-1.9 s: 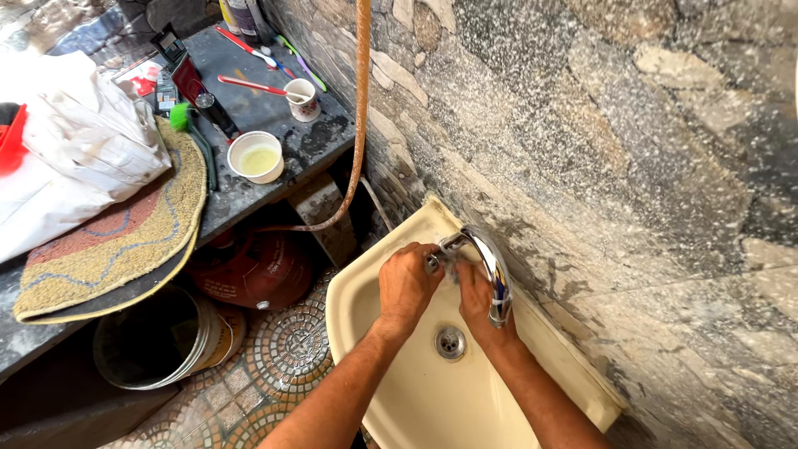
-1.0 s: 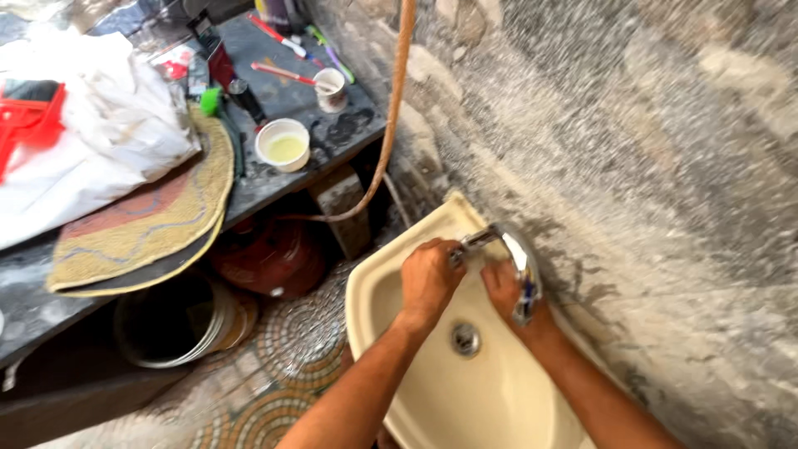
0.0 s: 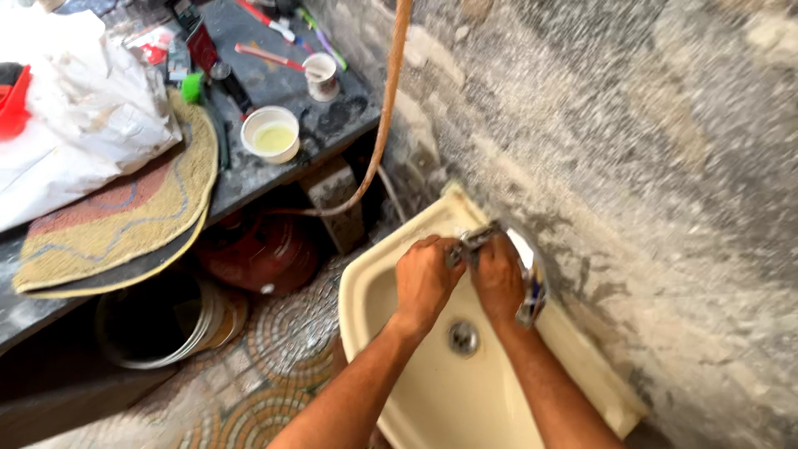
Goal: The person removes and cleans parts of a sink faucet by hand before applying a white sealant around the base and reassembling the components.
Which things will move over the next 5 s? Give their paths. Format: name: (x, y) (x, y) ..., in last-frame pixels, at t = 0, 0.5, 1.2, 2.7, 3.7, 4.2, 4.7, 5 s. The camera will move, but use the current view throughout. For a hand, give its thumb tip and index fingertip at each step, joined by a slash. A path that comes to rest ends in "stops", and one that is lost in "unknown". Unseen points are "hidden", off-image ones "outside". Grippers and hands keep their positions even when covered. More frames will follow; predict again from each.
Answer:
grey steel wool scrubber: (474, 258) (479, 265) hidden (556, 376) (555, 414) (545, 402) (534, 445) (560, 396)
right hand: (469, 257)/(480, 245) (473, 261)/(485, 251) (463, 255)/(472, 242) (562, 388)/(564, 377) (537, 429)/(571, 408) (544, 420)/(555, 393) outside/(535, 439) (558, 410)/(569, 383)

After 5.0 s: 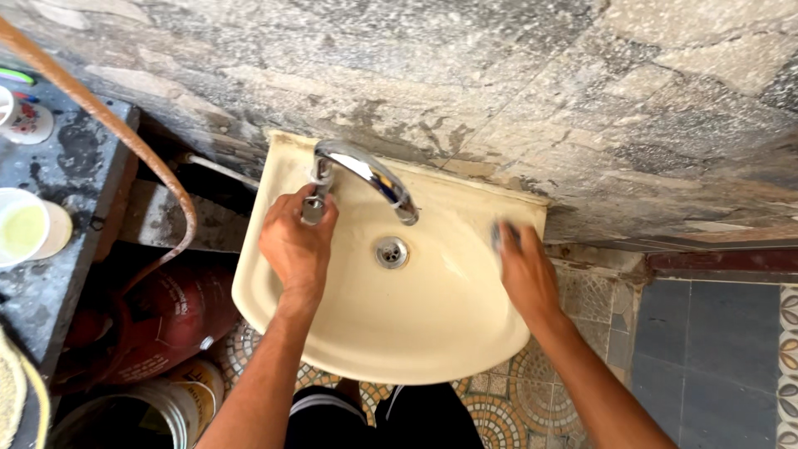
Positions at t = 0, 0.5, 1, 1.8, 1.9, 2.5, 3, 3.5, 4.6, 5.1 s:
grey steel wool scrubber: (501, 236) (465, 212) hidden hidden hidden (341, 190) (340, 189) (349, 218) (342, 186) (362, 180)
right hand: (507, 247)/(501, 220) (476, 226)/(465, 205) (351, 188)/(339, 174) (354, 175)/(337, 169) (343, 172)/(326, 166) (360, 180)/(342, 177) (352, 185)/(332, 174) (349, 215)/(337, 201) (337, 188)/(329, 172) (365, 181)/(353, 168)

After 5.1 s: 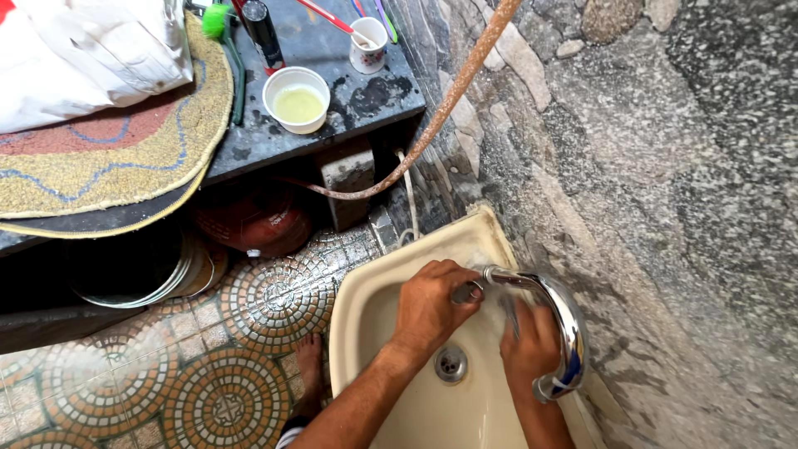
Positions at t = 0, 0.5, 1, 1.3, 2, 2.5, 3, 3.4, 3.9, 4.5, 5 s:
grey steel wool scrubber: (510, 312) (513, 302) (545, 401) (503, 329) outside outside (480, 354) (441, 339) (367, 292) (321, 83) (328, 89)
left hand: (476, 296)/(477, 278) (476, 297)/(478, 277) (475, 298)/(477, 276) (473, 296)/(474, 275) (479, 298)/(477, 269) (475, 291)/(465, 266) (463, 286)/(447, 266) (468, 297)/(467, 276) (470, 288)/(472, 268) (290, 212)/(292, 201) (262, 252)/(264, 238)
right hand: (510, 314)/(516, 298) (512, 327)/(519, 302) (549, 417)/(553, 389) (512, 348)/(513, 322) outside outside (505, 359)/(493, 334) (440, 334)/(451, 327) (364, 321)/(385, 303) (324, 87)/(330, 70) (326, 90)/(341, 78)

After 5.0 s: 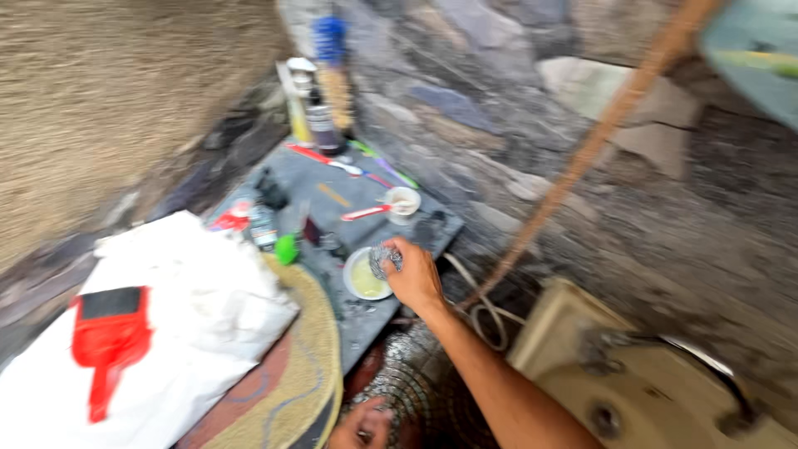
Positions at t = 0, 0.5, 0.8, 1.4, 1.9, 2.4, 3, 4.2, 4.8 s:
grey steel wool scrubber: (384, 261) (539, 353) (547, 351) hidden hidden hidden (554, 362) hidden hidden
left hand: (387, 413)/(381, 399) (472, 389)/(470, 372) (538, 369)/(538, 357) (545, 327)/(562, 316) (547, 310)/(564, 297) (555, 336)/(560, 331) (530, 357)/(534, 353) (558, 327)/(562, 322) (555, 327)/(562, 324)
right hand: (384, 263)/(388, 246) (533, 378)/(546, 355) (540, 369)/(558, 343) (544, 330)/(576, 314) (561, 318)/(584, 299) (546, 334)/(565, 323) (539, 378)/(568, 358) (549, 439)/(556, 404) (742, 362)/(729, 352)

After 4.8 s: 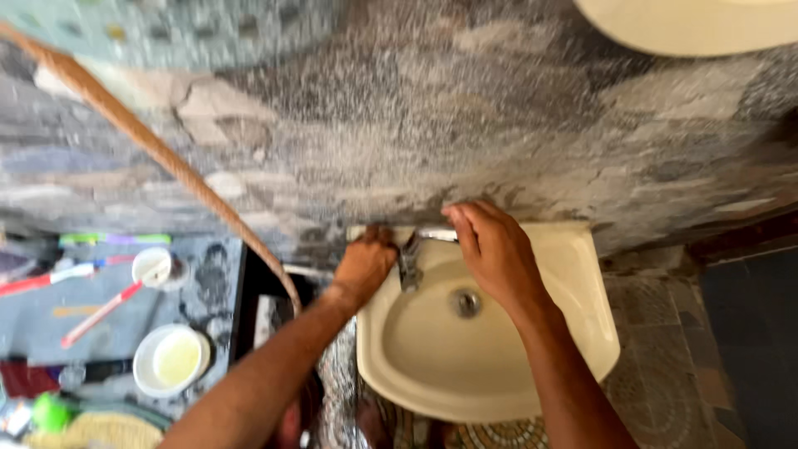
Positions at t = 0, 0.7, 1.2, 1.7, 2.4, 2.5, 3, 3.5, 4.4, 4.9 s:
left hand: (383, 260)/(389, 252) (386, 252)/(387, 245) (370, 324)/(386, 320) (367, 252)/(381, 241) (377, 270)/(383, 262) (375, 271)/(380, 257) (364, 277)/(374, 263) (374, 280)/(376, 273) (375, 306)/(383, 299) (377, 355)/(383, 343)
right hand: (459, 212)/(455, 208) (460, 220)/(464, 219) (465, 216)/(470, 218) (461, 217)/(463, 221) (458, 223)/(461, 226) (458, 222)/(460, 226) (455, 227)/(458, 229) (457, 224)/(460, 228) (463, 223)/(472, 229) (467, 224)/(475, 229)

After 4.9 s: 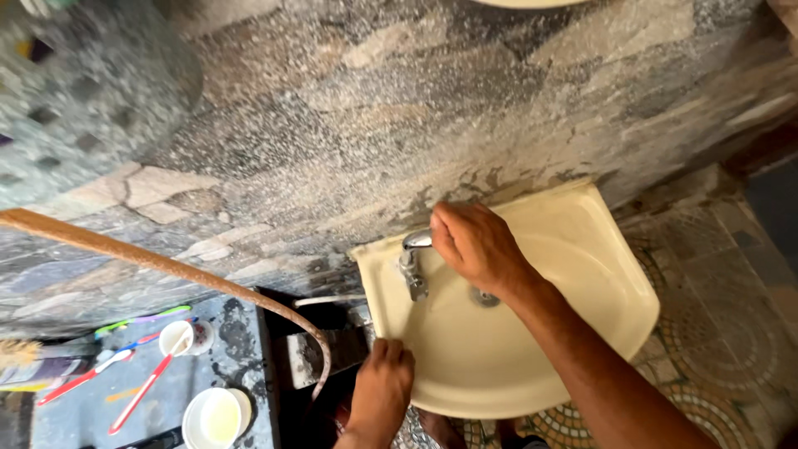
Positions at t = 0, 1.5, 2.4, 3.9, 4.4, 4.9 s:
left hand: (395, 368)/(399, 354) (377, 260)/(378, 252) (376, 270)/(379, 264) (380, 300)/(391, 289) (378, 276)/(381, 274) (383, 264)/(374, 256)

